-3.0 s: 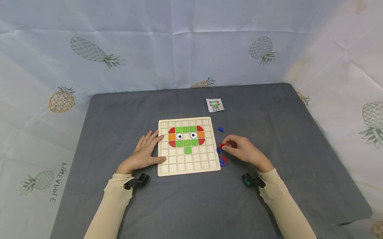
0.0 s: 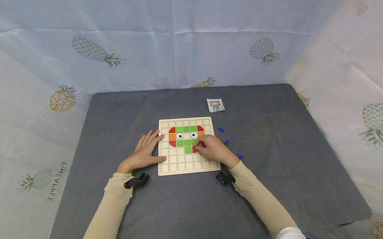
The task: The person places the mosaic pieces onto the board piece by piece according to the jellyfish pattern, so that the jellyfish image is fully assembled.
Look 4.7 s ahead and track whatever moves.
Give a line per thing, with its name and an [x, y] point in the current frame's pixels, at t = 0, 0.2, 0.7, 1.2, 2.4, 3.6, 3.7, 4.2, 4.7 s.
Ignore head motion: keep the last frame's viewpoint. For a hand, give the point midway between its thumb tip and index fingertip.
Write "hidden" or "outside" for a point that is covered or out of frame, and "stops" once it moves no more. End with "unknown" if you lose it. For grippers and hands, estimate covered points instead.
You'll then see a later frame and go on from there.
right hand: [195, 149] [195, 148] [204, 139] [218, 140] [196, 153] stops

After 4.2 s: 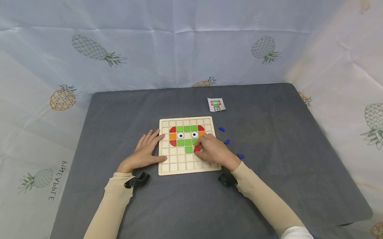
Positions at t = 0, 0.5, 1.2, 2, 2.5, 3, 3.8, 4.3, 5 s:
right hand: [197, 152] [196, 154] [193, 153] [194, 150] [198, 150] [196, 150] [199, 148] [217, 142] [226, 156]

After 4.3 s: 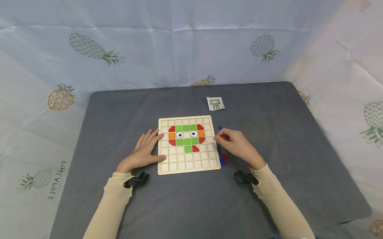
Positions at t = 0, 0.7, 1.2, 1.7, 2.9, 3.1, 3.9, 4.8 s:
red quarter-circle mosaic piece: [224, 158] [224, 158] [225, 157] [226, 157] [228, 155] [229, 149] [217, 135] [196, 132]
right hand: [216, 141] [225, 155] [224, 161] [224, 162] [227, 159] [226, 152] [213, 140] [195, 136]

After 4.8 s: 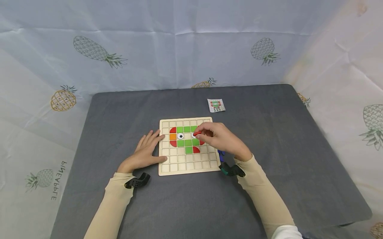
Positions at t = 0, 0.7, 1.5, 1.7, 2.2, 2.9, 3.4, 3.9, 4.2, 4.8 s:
red quarter-circle mosaic piece: [197, 133] [189, 132] [184, 139] [180, 141] [182, 150] stops
right hand: [196, 138] [187, 133] [180, 141] [179, 142] [182, 150] [180, 150] [180, 151] [183, 141] [191, 133] [218, 123]

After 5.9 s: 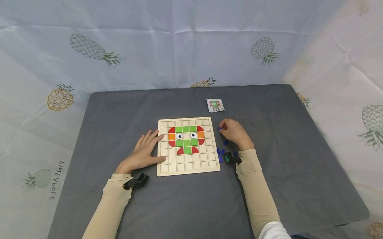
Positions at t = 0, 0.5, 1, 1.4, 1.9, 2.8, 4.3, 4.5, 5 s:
blue half-circle mosaic piece: [221, 129] [220, 129] [219, 129] [209, 130] [199, 145] [195, 151] [196, 159] stops
right hand: [220, 130] [220, 131] [218, 130] [208, 132] [198, 145] [195, 152] [194, 157] [194, 154] [197, 140]

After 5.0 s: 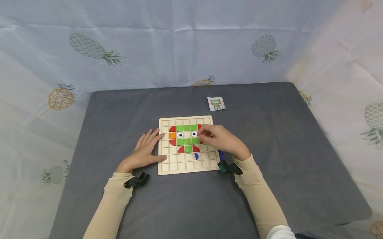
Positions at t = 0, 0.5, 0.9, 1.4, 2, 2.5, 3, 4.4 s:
blue half-circle mosaic piece: [239, 154] [239, 154] [239, 154] [239, 154] [239, 153] [238, 154] [239, 153] [225, 162]
right hand: [198, 139] [219, 133] [232, 139] [239, 150] [239, 156] [239, 156] [240, 156] [229, 145]

